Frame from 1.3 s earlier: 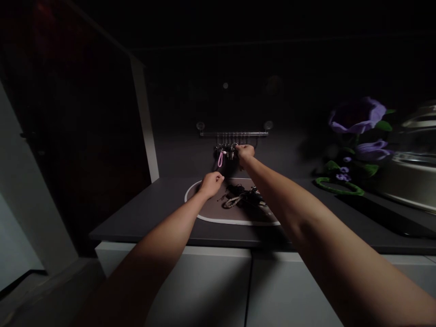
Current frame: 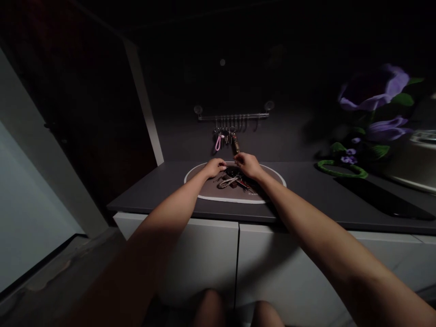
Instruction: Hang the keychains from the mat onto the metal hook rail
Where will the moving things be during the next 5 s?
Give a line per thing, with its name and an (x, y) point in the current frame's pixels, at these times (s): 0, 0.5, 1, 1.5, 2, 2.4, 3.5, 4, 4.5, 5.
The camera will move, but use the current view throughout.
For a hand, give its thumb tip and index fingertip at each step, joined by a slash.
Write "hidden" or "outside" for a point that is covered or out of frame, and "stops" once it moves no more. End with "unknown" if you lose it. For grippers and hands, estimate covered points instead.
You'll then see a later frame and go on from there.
small black key bunch: (231, 172) (229, 171) (229, 165) (228, 159) (229, 160) (234, 153) (237, 138) stops
left hand: (225, 168)/(227, 166) (224, 164)/(225, 166) (226, 156)/(226, 157) (228, 152)/(227, 153) (230, 152)/(230, 153) (227, 153)/(229, 155) (228, 159)/(229, 164) (227, 159)/(229, 164) (227, 159)/(228, 164) (230, 165)/(234, 164)
right hand: (236, 162)/(233, 159) (234, 163)/(231, 161) (231, 161)/(228, 160) (230, 155)/(228, 156) (230, 155)/(231, 156) (237, 148)/(238, 150) (240, 125)/(238, 127) (240, 129)/(240, 131) unknown

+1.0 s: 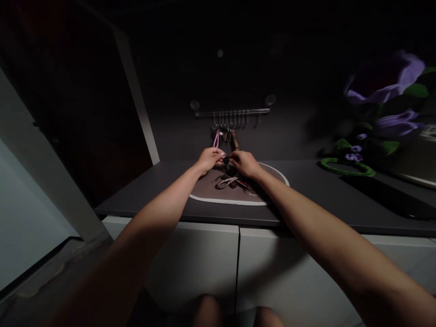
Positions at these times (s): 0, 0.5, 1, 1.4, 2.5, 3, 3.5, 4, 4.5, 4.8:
small black key bunch: (228, 163) (227, 157) (228, 157) (233, 150) (237, 134) stops
left hand: (225, 154)/(225, 155) (227, 150)/(226, 151) (229, 150)/(229, 151) (226, 151)/(227, 153) (227, 157)/(228, 162) (226, 157)/(228, 162) (226, 158)/(227, 162) (229, 164)/(233, 162) (231, 170)/(236, 169) (231, 173)/(237, 173)
right hand: (230, 160)/(227, 158) (229, 153)/(227, 154) (229, 152)/(230, 154) (236, 146)/(237, 148) (239, 121)/(238, 124) (240, 125)/(239, 128) unknown

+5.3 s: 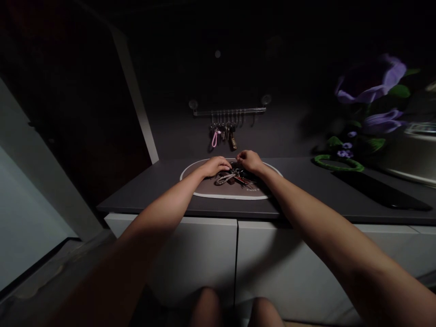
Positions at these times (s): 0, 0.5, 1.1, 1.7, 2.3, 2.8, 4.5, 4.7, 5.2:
keychain with brown leather strap: (232, 170) (227, 168) (220, 163) (222, 162) (222, 162) (226, 158) (240, 137) stops
left hand: (229, 168)/(232, 169) (225, 161)/(227, 163) (220, 148)/(221, 152) (215, 141)/(217, 144) (215, 141)/(218, 143) (218, 145)/(220, 146) (226, 153)/(227, 151) stops
right hand: (238, 159)/(236, 159) (237, 159)/(235, 159) (236, 157)/(234, 159) (228, 155)/(226, 153) (225, 158)/(224, 155) (231, 146)/(230, 147) (242, 115)/(241, 117) (241, 116)/(242, 117) (241, 120)/(246, 118)

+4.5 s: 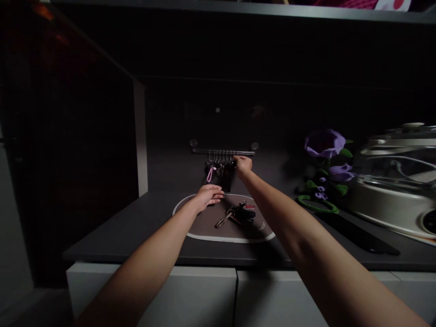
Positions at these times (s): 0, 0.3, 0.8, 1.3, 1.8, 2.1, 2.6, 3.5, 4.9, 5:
keychain with black car fob: (242, 208) (242, 208) (242, 208) (242, 208) (242, 208) (242, 208) (242, 208) (240, 208) (240, 197) (239, 197)
left hand: (220, 190)/(222, 188) (220, 189)/(221, 187) (220, 188)/(221, 187) (220, 189)/(220, 188) (226, 196)/(225, 193) (230, 202)/(232, 200) (229, 206)/(234, 206) (228, 206)/(231, 207) (242, 202)/(238, 192) (241, 201)/(239, 192)
right hand: (234, 156)/(233, 157) (233, 157)/(233, 157) (234, 160)/(237, 158) (234, 167)/(235, 164) (237, 179)/(238, 176) (245, 192)/(244, 188) (246, 198)/(244, 195) (243, 208)/(238, 204) (242, 192)/(242, 198) (242, 192)/(243, 199)

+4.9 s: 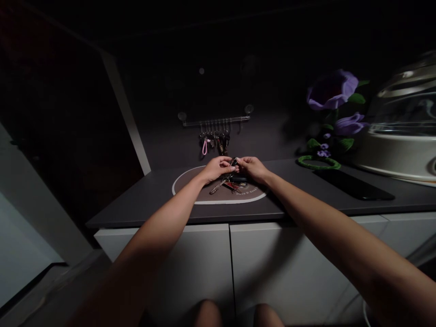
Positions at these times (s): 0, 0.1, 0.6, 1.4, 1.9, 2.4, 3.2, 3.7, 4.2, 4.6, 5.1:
keychain with black car fob: (234, 164) (234, 165) (231, 162) (232, 163) (233, 152) (231, 140) stops
left hand: (235, 168)/(233, 159) (235, 168)/(234, 160) (223, 162)/(227, 161) (232, 158)/(232, 158) (227, 155)/(227, 156) (222, 155)/(223, 160) (221, 155)/(223, 160) (222, 156)/(223, 160) (228, 166)/(229, 166) (232, 176)/(230, 175) (229, 175)/(230, 177)
right hand: (235, 159)/(236, 165) (235, 158)/(237, 166) (236, 158)/(237, 159) (234, 159)/(235, 159) (235, 144)/(238, 147) (231, 128)/(233, 132) (231, 131)/(231, 134) (231, 139)/(232, 140) (233, 156)/(233, 153) (238, 169)/(235, 167) (235, 169)/(233, 169)

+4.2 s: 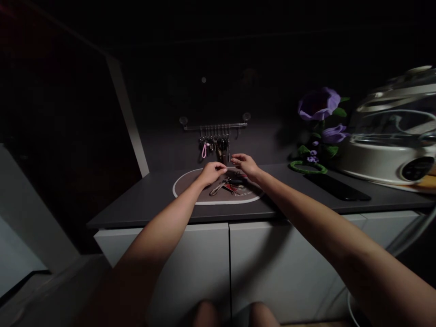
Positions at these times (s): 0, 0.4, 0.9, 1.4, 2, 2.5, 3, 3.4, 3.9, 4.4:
large key bunch with braided loop: (228, 186) (228, 186) (228, 186) (225, 182) (224, 177) (224, 175) (227, 173) (231, 167) (237, 146) (234, 144)
left hand: (227, 170)/(228, 169) (231, 178)/(229, 178) (228, 178)/(228, 179) (224, 169)/(225, 172) (222, 162)/(223, 164) (224, 159)/(223, 162) (227, 159)/(226, 160) (226, 159)/(226, 159) (222, 160)/(225, 163) (221, 161)/(224, 164)
right hand: (232, 160)/(231, 157) (236, 172)/(233, 170) (233, 172)/(231, 172) (232, 172)/(230, 171) (230, 167)/(227, 166) (229, 165)/(227, 165) (232, 162)/(231, 163) (234, 153)/(234, 157) (241, 132)/(240, 136) (236, 129)/(235, 133)

